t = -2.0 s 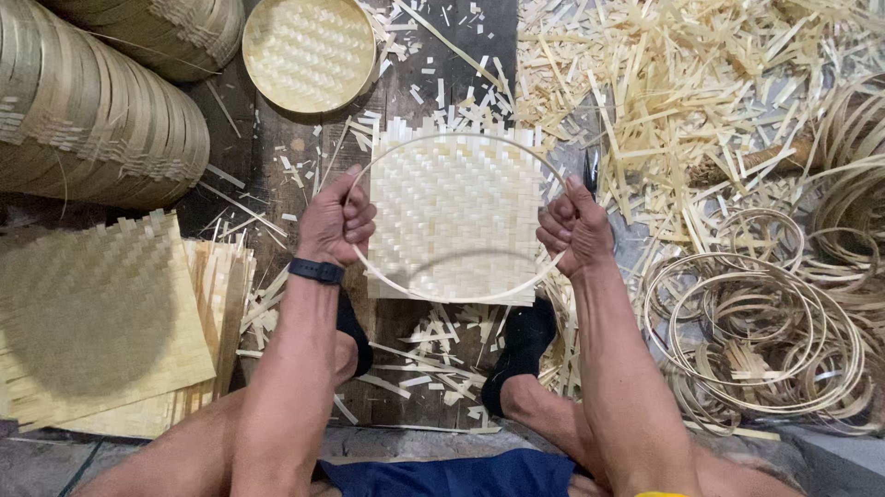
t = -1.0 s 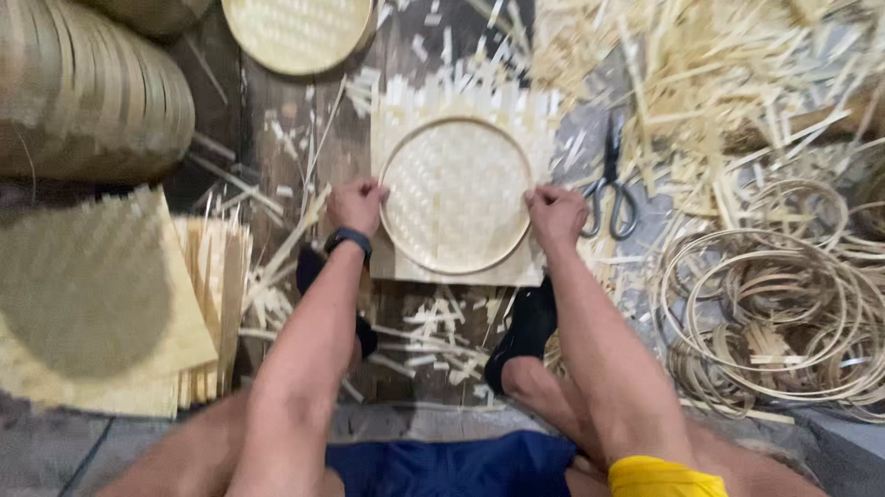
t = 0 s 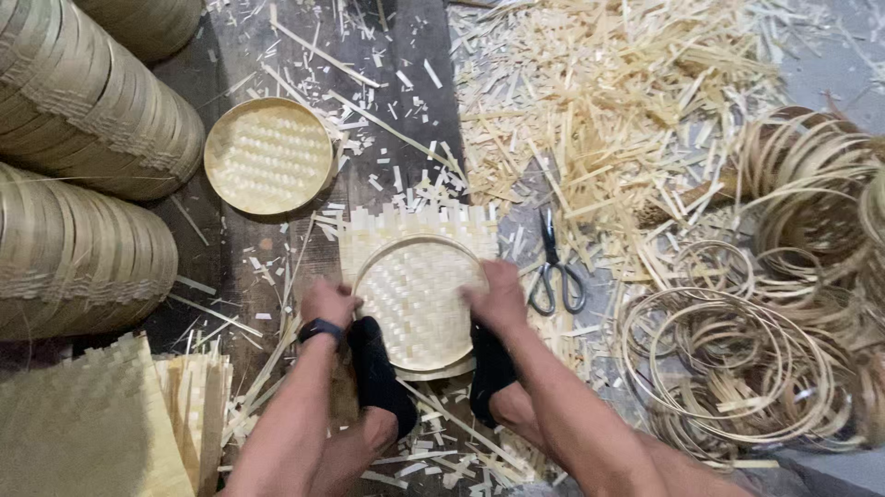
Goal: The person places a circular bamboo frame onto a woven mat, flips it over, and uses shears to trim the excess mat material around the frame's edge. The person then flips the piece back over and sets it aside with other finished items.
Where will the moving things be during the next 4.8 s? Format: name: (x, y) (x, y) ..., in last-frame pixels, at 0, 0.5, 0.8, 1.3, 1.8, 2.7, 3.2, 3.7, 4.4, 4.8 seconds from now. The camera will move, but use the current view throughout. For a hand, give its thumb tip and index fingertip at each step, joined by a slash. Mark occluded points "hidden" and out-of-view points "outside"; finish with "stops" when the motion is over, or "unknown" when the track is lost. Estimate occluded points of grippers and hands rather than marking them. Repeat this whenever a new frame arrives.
thin bamboo hoop: (420, 304) (436, 293) (433, 295) (436, 308) (432, 304) (428, 306) (422, 311) (432, 320) (445, 315) (447, 320)
pale woven bamboo mat: (420, 297) (420, 297) (420, 297) (420, 297) (431, 299) (434, 307) (428, 309) (436, 318) (449, 313) (449, 318)
round wooden mold with block handle: hidden hidden hidden hidden hidden (428, 306) (422, 311) (432, 320) (445, 315) (447, 320)
large metal shears: (553, 266) (553, 266) (553, 266) (553, 266) (553, 266) (553, 266) (564, 267) (558, 318) (516, 287) (523, 290)
left hand: (358, 303)/(344, 295) (425, 230)/(424, 229) (427, 231)/(425, 229) (429, 242)/(431, 240) (433, 235)/(423, 249) (423, 356)/(431, 339) (460, 333)/(424, 263) (453, 370)/(460, 293) (470, 349)/(436, 277) (459, 354)/(459, 282)
right hand: (464, 293)/(477, 267) (406, 366)/(402, 320) (405, 366)/(403, 320) (415, 326)/(414, 296) (458, 232)/(456, 240) (597, 292)/(593, 291) (560, 314)/(580, 292) (553, 348)/(573, 346) (526, 311)/(545, 305) (530, 311)/(546, 304)

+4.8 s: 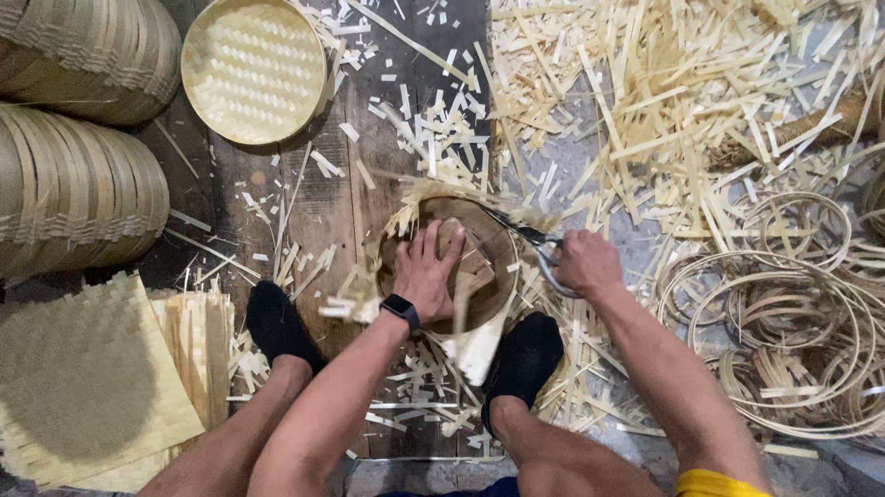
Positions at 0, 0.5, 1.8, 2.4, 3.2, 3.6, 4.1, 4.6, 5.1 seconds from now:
thin bamboo hoop: (448, 265) (444, 265) (444, 268) (442, 275) (437, 278) (440, 275) (443, 282) (438, 285) (446, 289)
round wooden mold with block handle: (448, 265) (444, 265) (444, 268) (442, 275) (437, 278) (440, 275) (443, 282) (438, 285) (445, 291)
large metal shears: (535, 239) (540, 239) (520, 236) (529, 241) (525, 243) (524, 236) (510, 239) (523, 239) (611, 209)
left hand: (462, 299)/(461, 225) (488, 278)/(419, 218) (487, 281)/(439, 222) (473, 310)/(461, 238) (487, 281)/(434, 226) (484, 309)/(461, 240) (462, 335)/(479, 268) (426, 340)/(481, 298) (447, 220)/(438, 221)
right hand: (547, 254)/(568, 246) (544, 244)/(571, 237) (559, 256)/(566, 228) (550, 253)/(561, 239) (539, 262)/(561, 238) (533, 254)/(563, 250) (533, 250)/(552, 226) (540, 248)/(552, 249) (520, 265)/(525, 255)

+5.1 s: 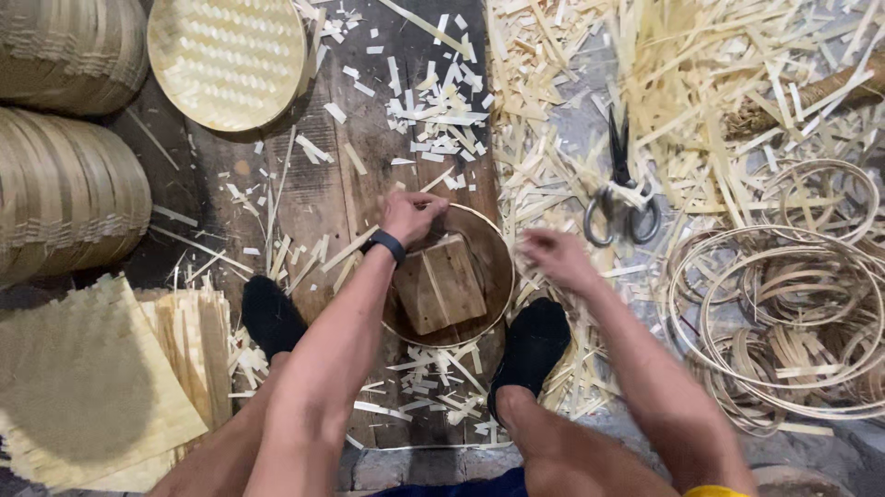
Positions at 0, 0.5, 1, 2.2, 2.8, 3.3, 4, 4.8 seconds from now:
thin bamboo hoop: (445, 275) (446, 271) (442, 276) (471, 213) (375, 237) (415, 237) (191, 36) (225, 56)
pale woven bamboo mat: hidden hidden hidden (471, 210) (375, 237) (415, 237) (191, 36) (225, 56)
round wooden mold with block handle: (444, 277) (444, 276) (442, 279) (477, 245) (455, 248) (436, 250) (410, 253) (410, 253)
pale woven bamboo mat: (88, 380) (88, 380) (88, 380) (88, 380) (88, 380) (88, 380) (88, 380) (40, 428)
left hand: (444, 202)/(435, 203) (424, 193)/(415, 185) (377, 263)/(373, 262) (424, 274)/(425, 230) (274, 189)/(282, 226) (492, 287)/(475, 253) (234, 128)/(242, 107) (182, 300)/(100, 294)
right hand: (522, 250)/(528, 238) (507, 262)/(514, 257) (513, 281)/(515, 281) (470, 276)/(493, 227) (497, 273)/(471, 277) (516, 296)/(505, 293) (518, 304)/(506, 302) (512, 303)/(503, 300)

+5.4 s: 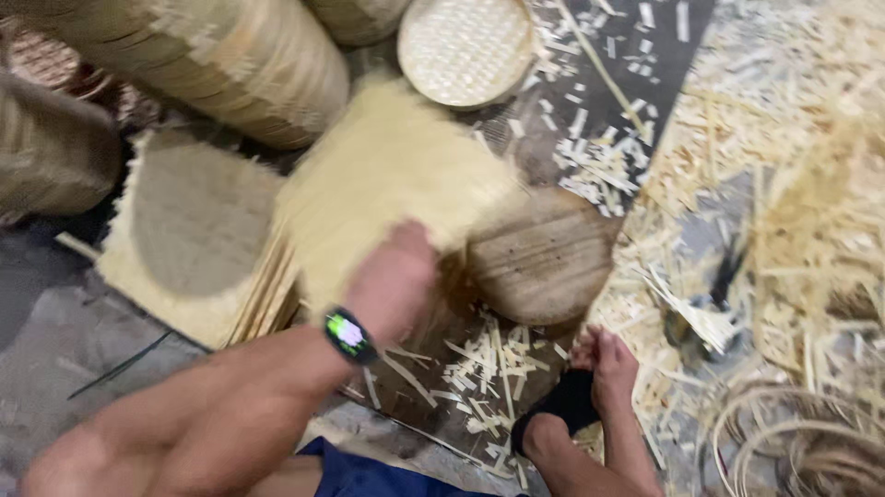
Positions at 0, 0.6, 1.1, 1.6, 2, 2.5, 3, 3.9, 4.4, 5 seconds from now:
pale woven bamboo mat: (387, 200) (557, 260) (562, 251) (572, 260) stops
thin bamboo hoop: hidden hidden outside outside outside (685, 488) (618, 321) (593, 268) (577, 274) (562, 278)
left hand: (406, 267)/(411, 245) (473, 251)/(462, 241) (464, 248)/(451, 237) (452, 221)/(434, 199) (546, 209)/(541, 193) (634, 266)/(603, 332) (530, 225)/(556, 229) (497, 184)/(496, 209) (504, 235)/(502, 225) (494, 250)/(486, 242)
right hand: (608, 333)/(591, 328) (603, 308)/(606, 308) (762, 406)/(783, 398) outside outside (639, 343)/(648, 331) (744, 269)/(728, 262) (721, 302)/(706, 265) (649, 301)/(662, 287) (629, 308)/(641, 304)

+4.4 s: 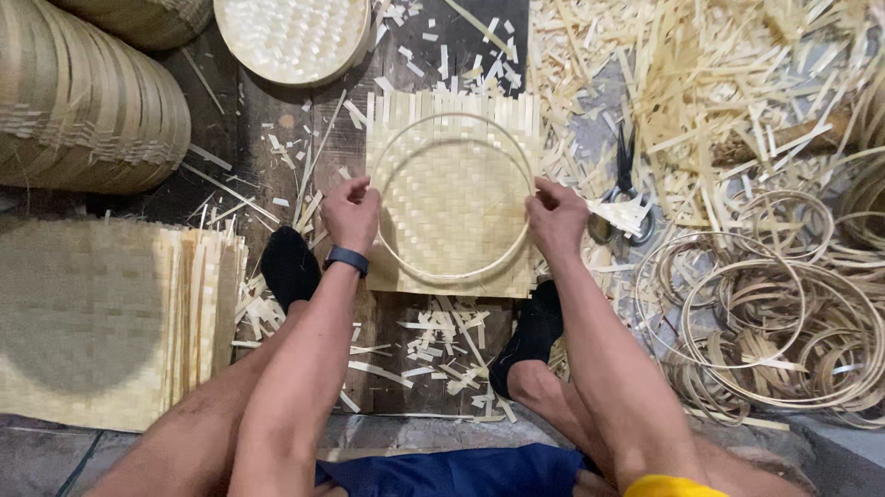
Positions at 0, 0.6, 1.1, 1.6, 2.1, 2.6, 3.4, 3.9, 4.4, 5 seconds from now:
round wooden mold with block handle: hidden hidden hidden hidden hidden hidden hidden hidden (470, 216) (483, 189)
pale woven bamboo mat: (452, 195) (452, 195) (452, 195) (452, 195) (452, 195) (452, 185) (443, 202) (453, 185) (472, 215) (489, 182)
thin bamboo hoop: (454, 196) (448, 207) (445, 202) (450, 191) (452, 180) (452, 183) (443, 200) (453, 185) (476, 218) (492, 183)
left hand: (373, 185)/(367, 176) (376, 206)/(366, 201) (375, 199)/(367, 196) (442, 138)/(438, 115) (449, 118)/(449, 109) (453, 112)/(445, 125) (401, 130)/(394, 140) (441, 148)/(413, 131) (450, 291)/(450, 263) (510, 230)/(480, 157)
right hand: (530, 197)/(537, 180) (519, 212)/(528, 204) (517, 214)/(523, 208) (446, 262)/(420, 216) (410, 247)/(416, 207) (472, 124)/(481, 119) (488, 139)/(495, 176) (651, 181)/(667, 182) (637, 229)/(634, 228) (614, 228)/(639, 212)

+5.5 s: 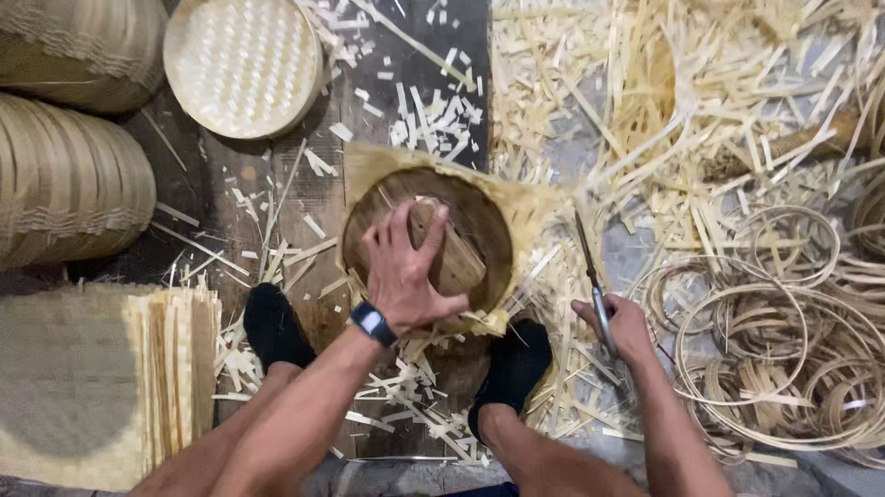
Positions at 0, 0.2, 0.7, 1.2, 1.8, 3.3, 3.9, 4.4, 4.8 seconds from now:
round wooden mold with block handle: (427, 244) (436, 265) (445, 257) (443, 263) (444, 273) (438, 277) stops
large metal shears: (596, 287) (587, 299) (530, 239) (536, 245) (522, 226) (522, 246) stops
pale woven bamboo mat: (431, 242) (440, 263) (448, 254) (445, 263) (444, 273) (433, 275) stops
thin bamboo hoop: (427, 244) (436, 265) (445, 257) (443, 263) (444, 273) (438, 277) stops
left hand: (458, 304)/(436, 218) (466, 304)/(458, 220) (478, 279)/(421, 221) (469, 296)/(434, 224) (446, 324)/(462, 239) (471, 308)/(419, 239) (465, 327)/(434, 243) (441, 339)/(456, 253) (482, 300)/(441, 233)
right hand: (576, 316)/(592, 324) (566, 311)/(591, 320) (542, 261)/(568, 242) (547, 258)/(566, 249) (532, 247)/(571, 226) (530, 264)/(560, 243) (528, 258)/(560, 247) (532, 249)/(553, 248) (530, 261)/(560, 244)

